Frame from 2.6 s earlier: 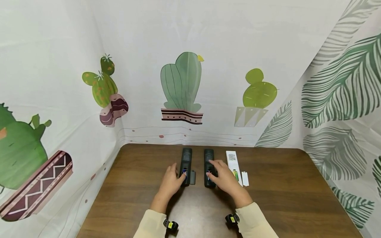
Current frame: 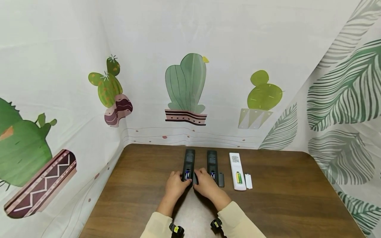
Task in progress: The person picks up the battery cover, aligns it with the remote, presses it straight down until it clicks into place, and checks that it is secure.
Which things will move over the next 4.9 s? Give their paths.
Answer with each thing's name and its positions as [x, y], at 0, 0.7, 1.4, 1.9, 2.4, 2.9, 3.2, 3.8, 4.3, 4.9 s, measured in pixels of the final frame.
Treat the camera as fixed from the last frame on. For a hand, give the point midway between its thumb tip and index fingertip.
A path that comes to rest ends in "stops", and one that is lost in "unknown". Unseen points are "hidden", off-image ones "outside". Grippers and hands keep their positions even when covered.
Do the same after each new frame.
black battery cover: [195, 178] [195, 179] [195, 178] [195, 178] [195, 178] [195, 177] [195, 177] [195, 176] [197, 174] [202, 172]
right hand: [196, 178] [195, 179] [195, 178] [195, 179] [196, 178] [197, 177] [196, 178] [195, 177] [198, 174] [201, 171]

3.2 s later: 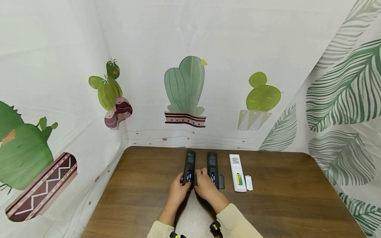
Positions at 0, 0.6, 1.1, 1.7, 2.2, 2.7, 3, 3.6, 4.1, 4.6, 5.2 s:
black battery cover: [195, 179] [195, 178] [197, 176] [202, 174] [202, 172] [199, 172] [196, 174] [194, 176] stops
right hand: [196, 180] [195, 179] [198, 176] [201, 173] [201, 171] [199, 173] [197, 174] stops

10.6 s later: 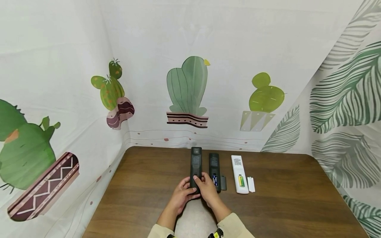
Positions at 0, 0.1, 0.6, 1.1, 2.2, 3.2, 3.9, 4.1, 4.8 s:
left hand: [196, 184] [196, 184] [196, 184] [194, 181] [190, 178] [188, 177] [188, 177] stops

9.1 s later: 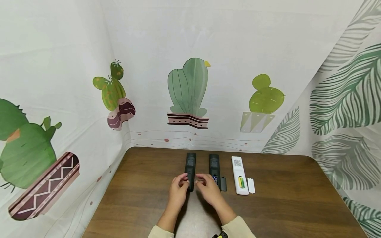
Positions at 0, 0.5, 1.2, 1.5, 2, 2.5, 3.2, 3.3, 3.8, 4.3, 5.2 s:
left hand: [189, 178] [191, 179] [195, 181] [197, 182] [198, 182] [201, 183] [205, 187] [206, 188] [208, 188] stops
right hand: [198, 179] [203, 178] [214, 178] [217, 178] [220, 179] stops

